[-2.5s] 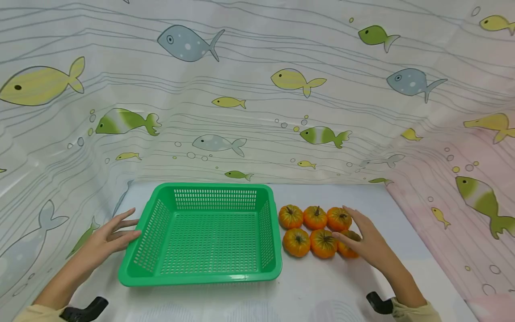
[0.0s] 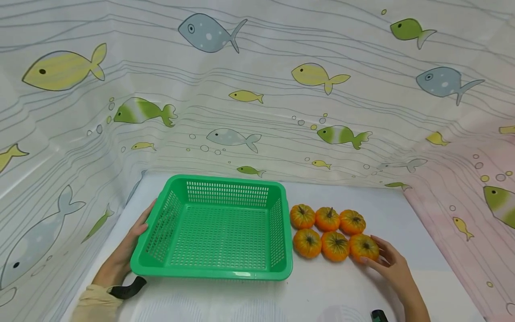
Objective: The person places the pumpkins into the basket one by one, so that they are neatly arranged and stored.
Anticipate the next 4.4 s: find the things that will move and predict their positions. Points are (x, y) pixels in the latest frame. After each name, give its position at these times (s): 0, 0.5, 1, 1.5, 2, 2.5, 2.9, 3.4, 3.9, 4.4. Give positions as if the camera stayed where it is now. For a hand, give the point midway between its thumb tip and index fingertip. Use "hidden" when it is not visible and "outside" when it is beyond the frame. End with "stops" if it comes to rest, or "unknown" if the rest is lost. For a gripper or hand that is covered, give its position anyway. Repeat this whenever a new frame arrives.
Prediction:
small orange pumpkin: (365, 249) (360, 239) (348, 227) (315, 219) (285, 208) (259, 194) (237, 196) (220, 202) (206, 206) (205, 212)
right hand: (363, 247) (360, 238) (345, 227) (314, 219) (283, 207) (256, 192) (234, 195) (215, 202) (199, 206) (198, 212)

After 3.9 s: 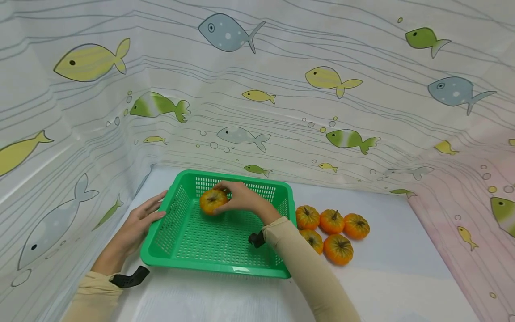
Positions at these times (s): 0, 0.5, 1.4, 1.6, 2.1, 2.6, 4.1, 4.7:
small orange pumpkin: (214, 202) (213, 208) (205, 209) stops
right hand: (207, 202) (206, 207) (202, 207) (202, 207) (202, 207) (203, 205) (257, 180) (319, 192)

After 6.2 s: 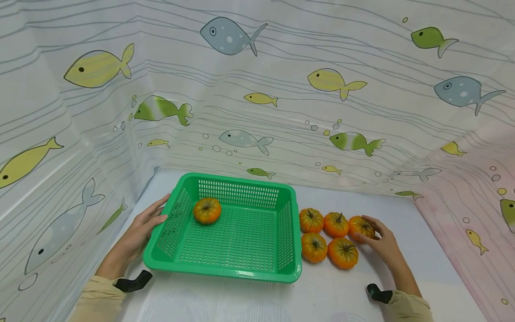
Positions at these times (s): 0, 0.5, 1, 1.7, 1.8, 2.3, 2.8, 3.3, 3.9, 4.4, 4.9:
small orange pumpkin: (361, 229) (362, 229) (362, 229) (360, 216) (356, 213) (336, 201) (308, 197) (289, 195) (268, 198) (248, 203) (240, 209)

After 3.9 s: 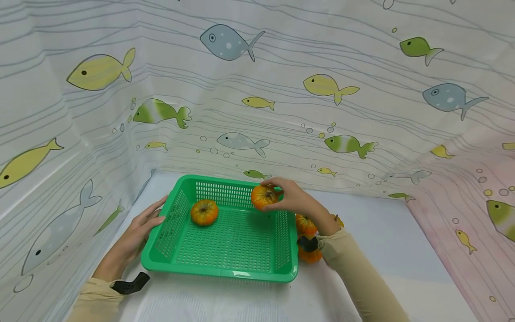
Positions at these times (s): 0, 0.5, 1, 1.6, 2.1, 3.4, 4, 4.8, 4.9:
small orange pumpkin: (265, 199) (245, 204) (238, 210) (236, 213) (227, 214) stops
right hand: (256, 198) (237, 205) (227, 212) (226, 214) (216, 216) (218, 216) (217, 213) (223, 197) (227, 196)

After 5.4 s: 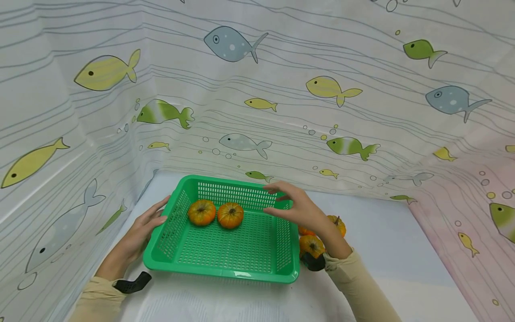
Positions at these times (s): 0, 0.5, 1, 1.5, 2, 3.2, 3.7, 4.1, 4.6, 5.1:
small orange pumpkin: (340, 255) (340, 255) (340, 255) (340, 255) (340, 256) (342, 254) (342, 243) (336, 231) (321, 220) (300, 211)
right hand: (259, 201) (295, 213) (316, 224) (330, 239) (333, 251) (335, 250) (337, 241) (330, 230) (315, 218) (293, 210)

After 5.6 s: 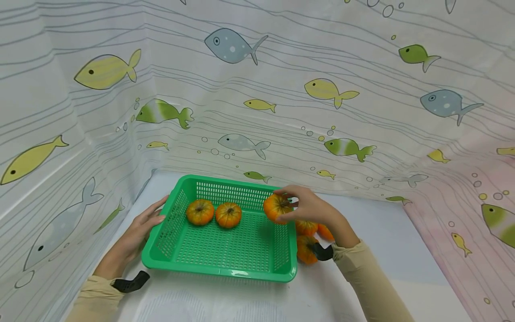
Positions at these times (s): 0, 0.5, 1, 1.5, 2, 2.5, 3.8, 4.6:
small orange pumpkin: (278, 208) (264, 208) (258, 210) (256, 217) stops
right hand: (270, 207) (254, 207) (247, 210) (247, 220) (248, 221) (248, 222) (252, 209) (283, 207)

